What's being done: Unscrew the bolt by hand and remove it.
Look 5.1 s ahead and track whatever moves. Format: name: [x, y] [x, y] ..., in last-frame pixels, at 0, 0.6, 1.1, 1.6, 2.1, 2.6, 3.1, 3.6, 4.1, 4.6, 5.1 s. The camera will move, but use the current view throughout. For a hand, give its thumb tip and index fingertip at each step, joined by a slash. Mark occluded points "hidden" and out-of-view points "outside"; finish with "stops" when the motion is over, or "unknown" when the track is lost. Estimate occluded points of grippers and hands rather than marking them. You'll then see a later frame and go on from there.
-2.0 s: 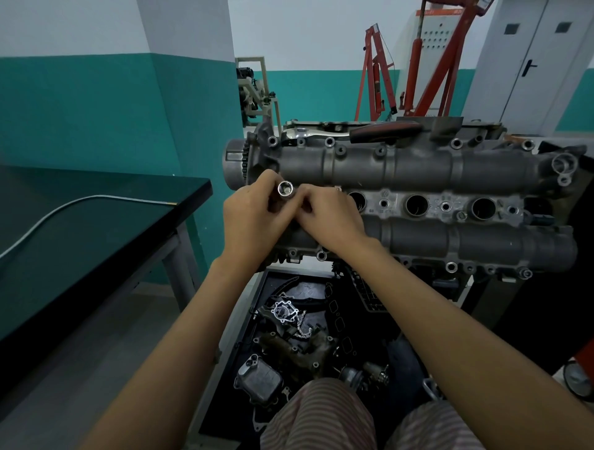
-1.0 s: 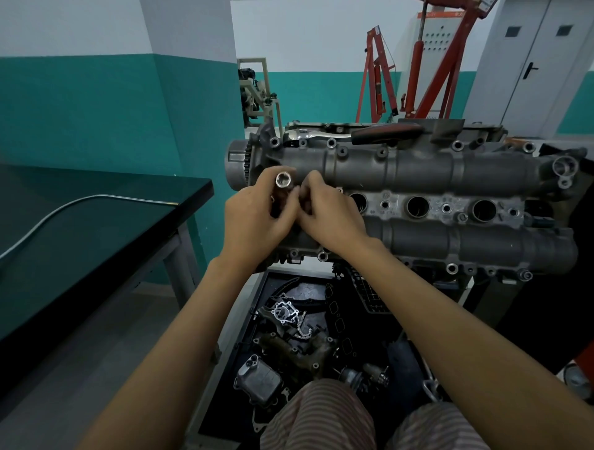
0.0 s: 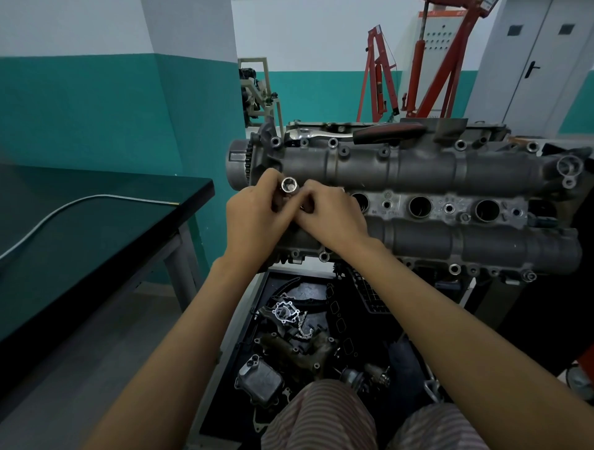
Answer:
left hand: [302, 186]/[281, 192] [308, 187]/[287, 191] [306, 189]/[291, 188] [301, 187]/[291, 179] [301, 186]/[288, 187] [302, 185]/[283, 192] [305, 185]/[280, 198] [305, 185]/[282, 198] [305, 188]/[286, 191] [305, 185]/[282, 197] [305, 187]/[282, 196]
right hand: [288, 200]/[304, 203] [292, 198]/[299, 204] [293, 203]/[303, 204] [289, 199]/[306, 196] [287, 199]/[307, 194] [286, 202]/[301, 203] [287, 201]/[303, 202] [291, 200]/[291, 205] [291, 197]/[298, 205] [289, 200]/[288, 202] [290, 200]/[292, 202]

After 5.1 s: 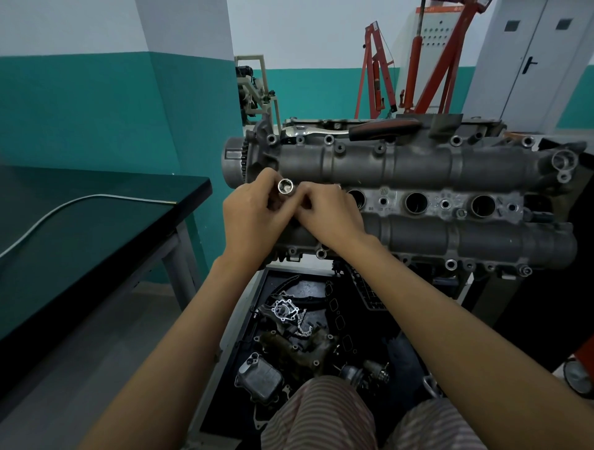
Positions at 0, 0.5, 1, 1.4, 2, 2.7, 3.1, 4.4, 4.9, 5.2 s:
left hand: [301, 184]/[278, 194] [298, 183]/[278, 195] [301, 186]/[282, 190] [302, 186]/[278, 194] [305, 185]/[281, 191] [292, 185]/[287, 180] [294, 187]/[288, 178] [295, 183]/[286, 179] [298, 184]/[280, 187] [297, 188]/[293, 177]
right hand: [287, 197]/[289, 200] [287, 197]/[289, 200] [289, 196]/[298, 201] [286, 198]/[291, 205] [291, 198]/[304, 202] [285, 197]/[303, 196] [286, 199]/[303, 197] [287, 198]/[304, 197] [286, 197]/[305, 198] [290, 196]/[300, 203]

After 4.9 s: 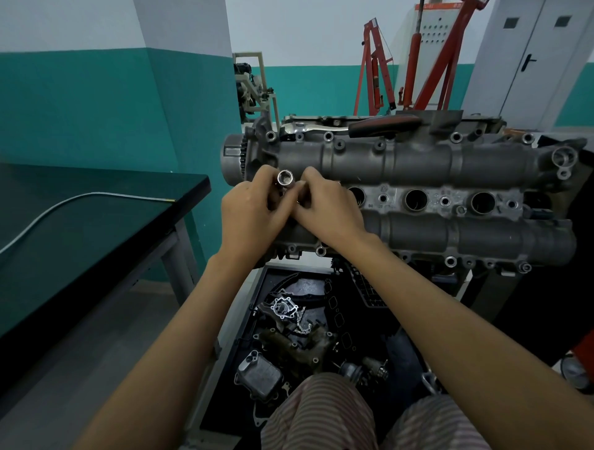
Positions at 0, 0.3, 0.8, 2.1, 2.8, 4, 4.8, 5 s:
left hand: [297, 181]/[279, 184] [296, 185]/[293, 174] [301, 187]/[292, 175] [296, 179]/[274, 186] [292, 181]/[284, 170] [297, 183]/[285, 172] [308, 185]/[285, 178] [294, 179]/[283, 177]
right hand: [285, 195]/[304, 195] [290, 193]/[300, 201] [291, 195]/[306, 196] [284, 191]/[291, 194] [288, 194]/[303, 189] [288, 196]/[301, 196] [293, 194]/[302, 203] [285, 191]/[303, 191]

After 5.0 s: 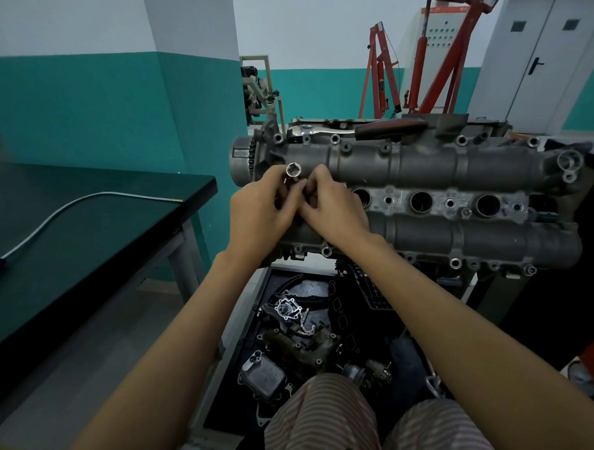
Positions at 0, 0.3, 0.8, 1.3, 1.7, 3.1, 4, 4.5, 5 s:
chrome socket extension tool: [293, 171] [296, 180] [294, 181] [298, 183] [298, 183] [298, 178] [284, 184] [266, 184] [240, 185]
left hand: [301, 180]/[290, 178] [309, 185]/[298, 169] [303, 184]/[300, 175] [307, 186]/[302, 173] [312, 181]/[285, 193] [313, 163]/[277, 175] [300, 189]/[303, 194] unknown
right hand: [292, 192]/[309, 192] [297, 197]/[310, 198] [296, 197]/[308, 195] [299, 194]/[303, 201] [298, 195]/[301, 201] [293, 190]/[309, 190] [338, 181]/[323, 174] [320, 175]/[314, 188] [282, 188]/[275, 186]

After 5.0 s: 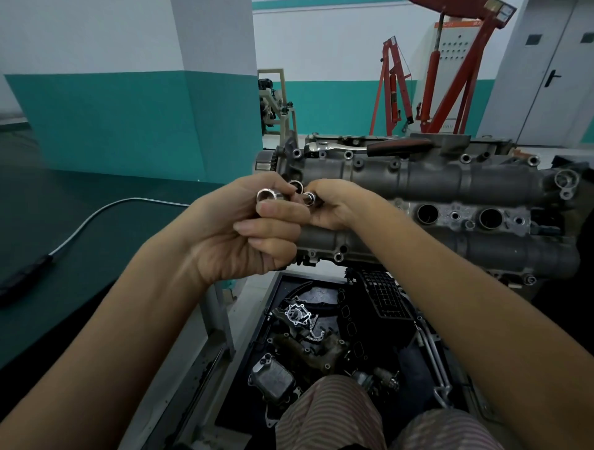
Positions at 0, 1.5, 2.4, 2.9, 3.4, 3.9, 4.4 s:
chrome socket extension tool: [268, 197] [300, 176] [311, 197] stops
left hand: [292, 193]/[275, 194] [318, 187]/[305, 182] [316, 204]/[325, 184] [318, 202]/[323, 188] [321, 199]/[311, 198] [325, 198]/[306, 199] [327, 200]/[318, 184]
right hand: [300, 199]/[294, 197] [335, 204]/[329, 205] [311, 205]/[317, 202] [311, 205]/[319, 198] [310, 206]/[315, 196] [311, 207]/[322, 199] [318, 207]/[320, 204]

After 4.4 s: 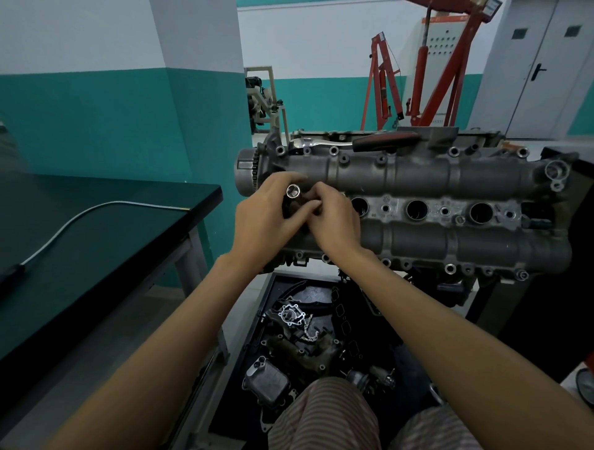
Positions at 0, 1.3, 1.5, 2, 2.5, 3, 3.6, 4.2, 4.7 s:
chrome socket extension tool: [293, 192] [293, 190] [297, 189] [295, 184] [295, 188] [297, 192] hidden hidden [296, 179]
left hand: [312, 198]/[303, 182] [309, 191]/[295, 185] [310, 187]/[300, 184] [303, 185]/[298, 171] [303, 185]/[296, 185] [314, 189]/[295, 184] [297, 177]/[282, 196] [297, 168]/[276, 203] [302, 161]/[280, 192]
right hand: [304, 206]/[306, 203] [295, 205]/[295, 197] [296, 202]/[298, 197] [298, 200]/[296, 195] [300, 202]/[296, 196] [298, 206]/[305, 204] [297, 198]/[306, 199] [294, 200]/[301, 196] [299, 197]/[301, 189]

